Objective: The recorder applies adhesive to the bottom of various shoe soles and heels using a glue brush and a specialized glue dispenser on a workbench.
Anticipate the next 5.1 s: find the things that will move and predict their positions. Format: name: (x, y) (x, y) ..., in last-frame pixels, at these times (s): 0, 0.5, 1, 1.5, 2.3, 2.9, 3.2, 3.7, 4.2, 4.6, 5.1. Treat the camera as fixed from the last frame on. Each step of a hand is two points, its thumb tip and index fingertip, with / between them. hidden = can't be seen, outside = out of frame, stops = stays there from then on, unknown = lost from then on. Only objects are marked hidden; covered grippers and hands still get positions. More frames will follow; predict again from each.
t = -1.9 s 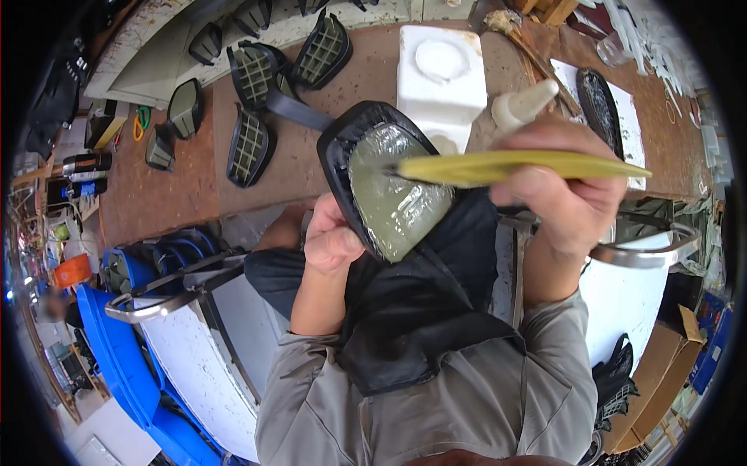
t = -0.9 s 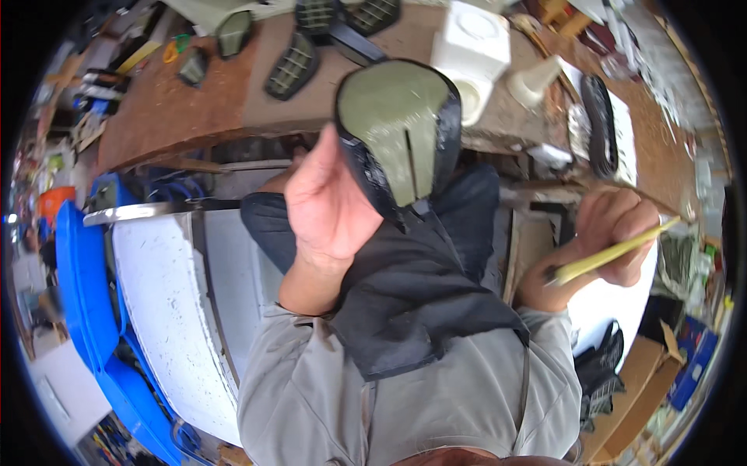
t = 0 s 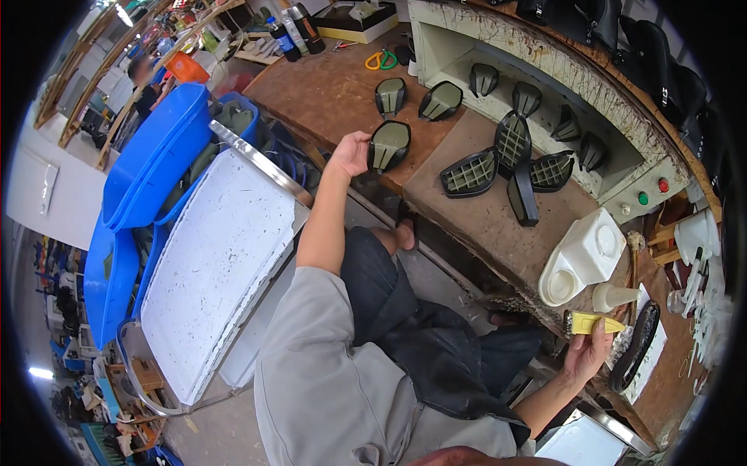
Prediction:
yellow glue brush: (593, 324) (591, 332) (581, 315) (570, 305) (539, 383) (543, 415) (550, 403) (539, 410) (576, 374) (538, 425) (573, 392)
black and olive shoe heel: (469, 174) (469, 174) (476, 185) (475, 194) (497, 316) (485, 328) (483, 324) (478, 313) (482, 322) (499, 318) (506, 318)
left hand: (368, 134)/(387, 137) (356, 120)/(353, 124) (473, 206)/(472, 186) (475, 213)/(474, 196) (488, 351)/(500, 335) (482, 367)/(496, 349) (485, 374)/(502, 357) (475, 344)/(484, 326) (485, 380)/(495, 344) (465, 382)/(490, 311) (458, 297)/(516, 285)
right hand: (603, 323)/(597, 317) (599, 329)/(594, 316) (580, 313)/(577, 310) (567, 301)/(566, 297) (528, 396)/(542, 376) (525, 444)/(538, 419) (553, 422)/(558, 407) (529, 418)/(544, 400) (586, 387)/(584, 371) (524, 435)/(538, 422) (578, 407)/(572, 390)

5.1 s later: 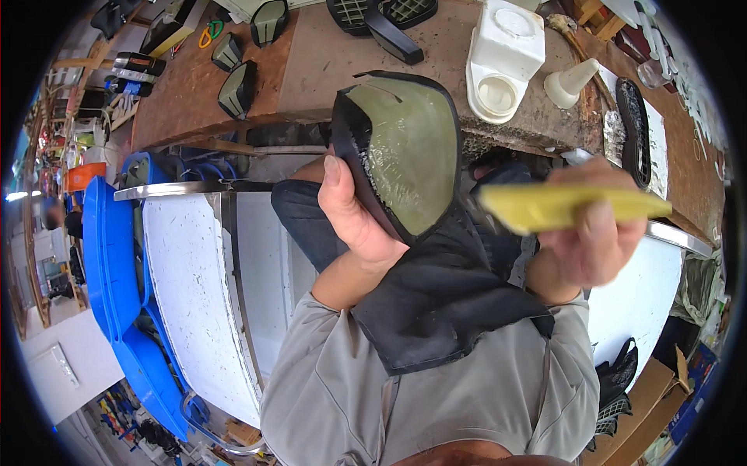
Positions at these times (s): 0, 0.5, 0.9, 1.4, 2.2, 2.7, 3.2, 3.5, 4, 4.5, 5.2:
yellow glue brush: (566, 205) (490, 279) (507, 266) (525, 232) (536, 336) (500, 214) (472, 180) (489, 175) (518, 109) (521, 101) (563, 234)
black and olive shoe heel: (399, 155) (401, 154) (424, 175) (425, 196) (400, 234) (382, 217) (383, 114) (367, 94) (385, 106) (404, 120) (434, 145)
left hand: (309, 170)/(372, 107) (309, 134)/(367, 93) (339, 124)/(381, 110) (346, 147)/(391, 135) (331, 199)/(360, 160) (306, 194)/(369, 192) (392, 178)/(385, 105) (351, 138)/(359, 88) (388, 146)/(387, 104) (417, 187)/(405, 109) (339, 167)/(385, 128)
right hand: (589, 226)/(564, 202) (493, 308)/(499, 271) (502, 327)/(508, 295) (520, 296)/(528, 258) (529, 338)/(526, 311) (490, 182)/(466, 195) (478, 130)/(459, 147) (503, 141)/(479, 156) (512, 108)/(511, 105) (515, 115)/(509, 107) (572, 291)/(578, 235)

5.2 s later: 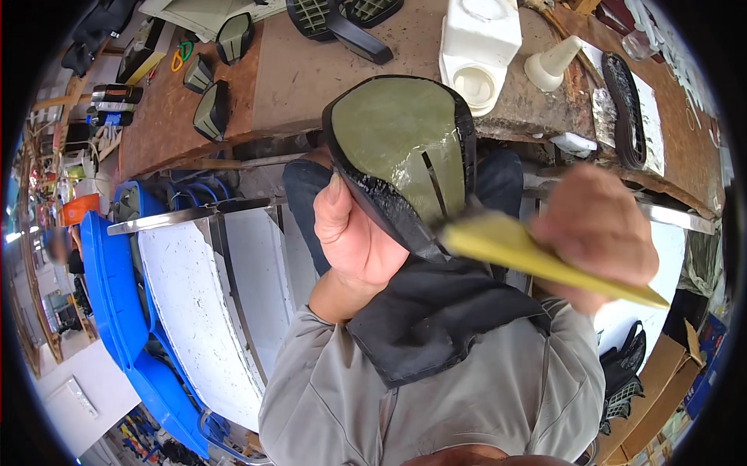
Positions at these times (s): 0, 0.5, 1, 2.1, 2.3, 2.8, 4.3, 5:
yellow glue brush: (543, 259) (507, 316) (610, 161) (553, 38) (568, 59) (539, 202) (530, 261) (526, 111)
black and olive shoe heel: (400, 157) (399, 182) (407, 37) outside outside (434, 40) (321, 196) (187, 119)
left hand: (304, 194)/(345, 147) (311, 179)/(340, 142) (346, 95)/(366, 49) (364, 36)/(376, 10) (350, 44)/(373, 10) (322, 99)/(358, 51) (295, 239)/(323, 187) (176, 120)/(189, 111)
right hand: (554, 322)/(561, 259) (516, 323)/(516, 314) (617, 165)/(619, 138) (555, 26)/(554, 25) (575, 72)/(577, 48) (534, 234)/(552, 208) (521, 280)/(525, 239) (525, 110)/(517, 108)

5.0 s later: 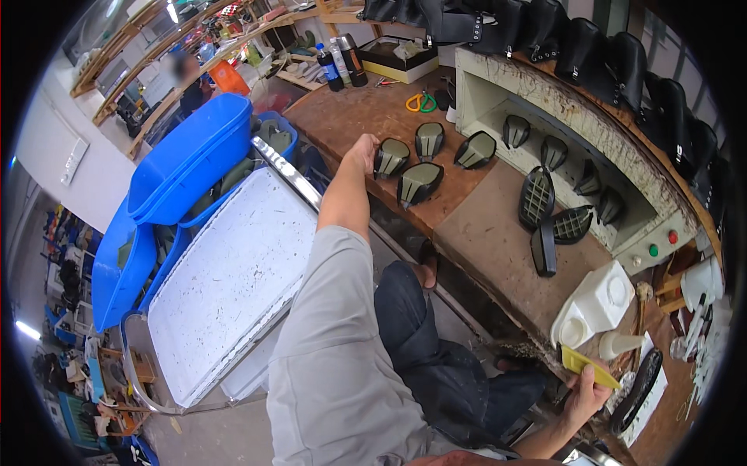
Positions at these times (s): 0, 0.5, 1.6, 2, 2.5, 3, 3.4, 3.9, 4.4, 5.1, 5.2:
yellow glue brush: (588, 368) (583, 367) (582, 354) (579, 352) (590, 359) (570, 400) (548, 434) (538, 454) (523, 442) outside (567, 441)
black and olive shoe heel: (544, 247) (544, 247) (520, 275) (526, 266) (524, 296) (528, 357) (522, 362) (522, 347) (512, 343) (515, 360) (518, 367)
left hand: (377, 142)/(389, 148) (369, 124)/(358, 124) (512, 285)/(520, 274) (529, 291)/(527, 276) (513, 323)/(523, 307) (507, 391)/(523, 370) (500, 392)/(514, 381) (503, 386)/(519, 371) (500, 383)/(511, 369) (498, 411)/(516, 378) (497, 416)/(519, 378)
right hand: (589, 368)/(585, 363) (583, 365)/(581, 362) (579, 349)/(579, 346) (573, 347)/(576, 343) (587, 354)/(583, 353) (561, 398)/(572, 387) (528, 443)/(551, 430) (526, 459)/(543, 446) (517, 451)/(532, 444) outside/(550, 457) outside/(564, 455)

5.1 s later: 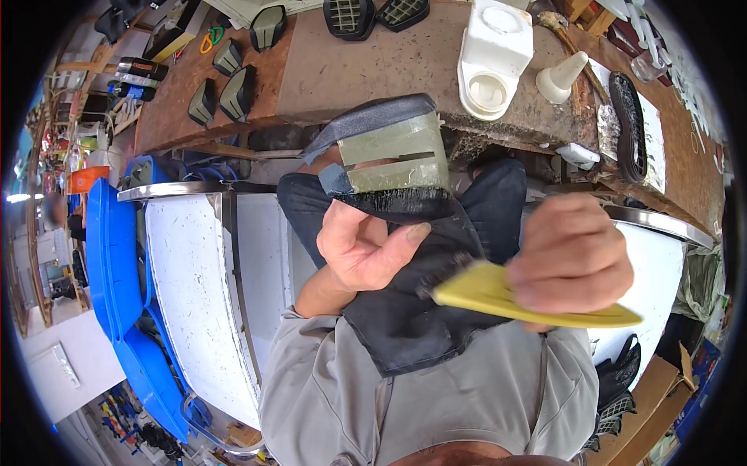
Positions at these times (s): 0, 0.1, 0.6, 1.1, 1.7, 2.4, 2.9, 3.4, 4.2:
yellow glue brush: (528, 299) (543, 223) (550, 219) (518, 223) (507, 105) (472, 102) (473, 235) (475, 245) (506, 233)
black and olive shoe heel: (379, 157) (382, 163) (378, 160) (365, 112) (353, 135) (379, 110) (381, 133) (398, 161) (400, 180)
left hand: (421, 233)/(394, 178) (417, 241)/(383, 175) (415, 235)/(389, 183) (357, 184)/(329, 127) (311, 134)/(332, 114) (316, 139)/(348, 89) (305, 127)/(350, 82) (330, 119)/(373, 100) (338, 130)/(374, 115)
right hand: (531, 303)/(535, 265) (554, 295)/(557, 251) (517, 285)/(532, 243) (516, 211)/(520, 186) (500, 103)/(500, 102) (463, 110)/(461, 102) (461, 271)/(466, 239) (473, 290)/(481, 266) (497, 287)/(494, 256)

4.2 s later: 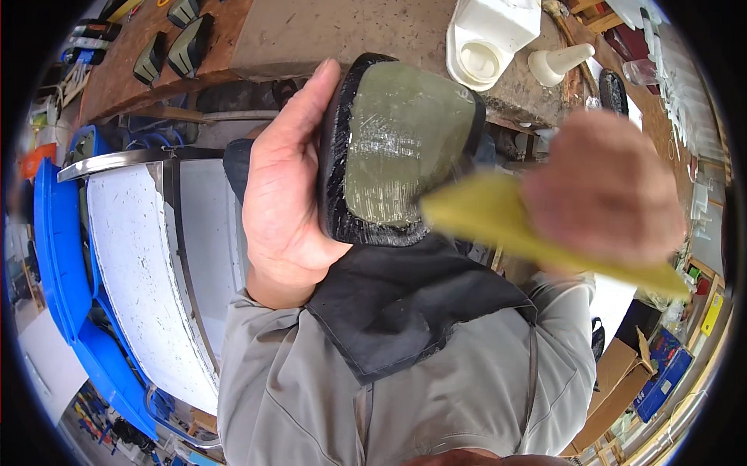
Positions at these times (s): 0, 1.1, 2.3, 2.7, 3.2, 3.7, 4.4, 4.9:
yellow glue brush: (546, 236) (482, 221) (433, 115) (517, 93) (504, 80) (500, 36) (543, 180) (583, 169)
black and olive shoe heel: (400, 149) (355, 230) (356, 25) (304, 29) (360, 61) (391, 66) (400, 61) (435, 107)
left hand: (318, 75)/(379, 57) (235, 162)/(298, 146) (370, 66)/(336, 29) (296, 60)/(280, 26) (366, 100)/(354, 61) (409, 125)/(402, 74) (349, 133)/(371, 51) (337, 120)/(390, 74)
right hand: (529, 300)/(532, 264) (477, 166)/(448, 205) (435, 64)/(418, 81) (517, 78)/(496, 80) (496, 75)/(494, 77) (487, 57)/(488, 37) (561, 198)/(552, 158) (576, 194)/(567, 142)

